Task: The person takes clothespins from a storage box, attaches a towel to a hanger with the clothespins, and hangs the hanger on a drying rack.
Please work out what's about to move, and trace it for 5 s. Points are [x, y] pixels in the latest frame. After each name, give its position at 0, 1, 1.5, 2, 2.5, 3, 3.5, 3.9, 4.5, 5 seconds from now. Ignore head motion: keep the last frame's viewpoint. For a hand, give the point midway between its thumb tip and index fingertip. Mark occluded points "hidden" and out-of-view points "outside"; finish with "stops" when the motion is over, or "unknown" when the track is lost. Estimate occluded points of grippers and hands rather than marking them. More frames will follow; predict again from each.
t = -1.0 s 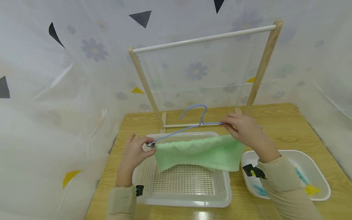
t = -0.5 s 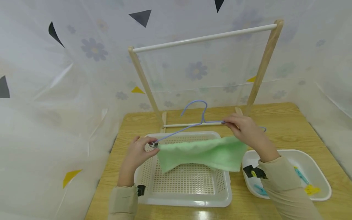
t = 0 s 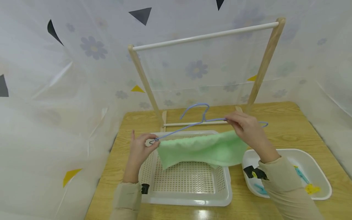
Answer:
blue wire hanger: [204, 122] [210, 117] [212, 113] [216, 110] [220, 106] [223, 105] [225, 104] [229, 101] [233, 97] [235, 97]
light green towel: [203, 150] [202, 145] [206, 145] [210, 143] [212, 142] [214, 141] [215, 140] [217, 138] [220, 136] [221, 136]
gray clothespin: [154, 141] [153, 135] [156, 135] [161, 134] [164, 129] [165, 126] [166, 125] [168, 122] [172, 118] [174, 117]
left hand: [159, 141] [156, 136] [158, 135] [158, 140] [152, 147] [147, 155] [142, 162] [140, 166] [139, 175] [135, 185]
right hand: [226, 120] [233, 115] [237, 111] [241, 107] [246, 105] [249, 104] [250, 103] [254, 101] [258, 98] [260, 98]

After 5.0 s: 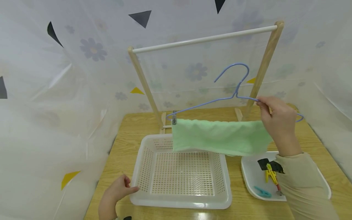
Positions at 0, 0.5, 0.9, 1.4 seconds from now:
blue wire hanger: [235, 98] [237, 97] [239, 94] [240, 90]
light green towel: [222, 137] [223, 136] [224, 134] [226, 131]
gray clothespin: [174, 118] [175, 117] [177, 114] [178, 110]
left hand: [135, 187] [135, 194] stops
right hand: [260, 99] [262, 98] [264, 95] [265, 91]

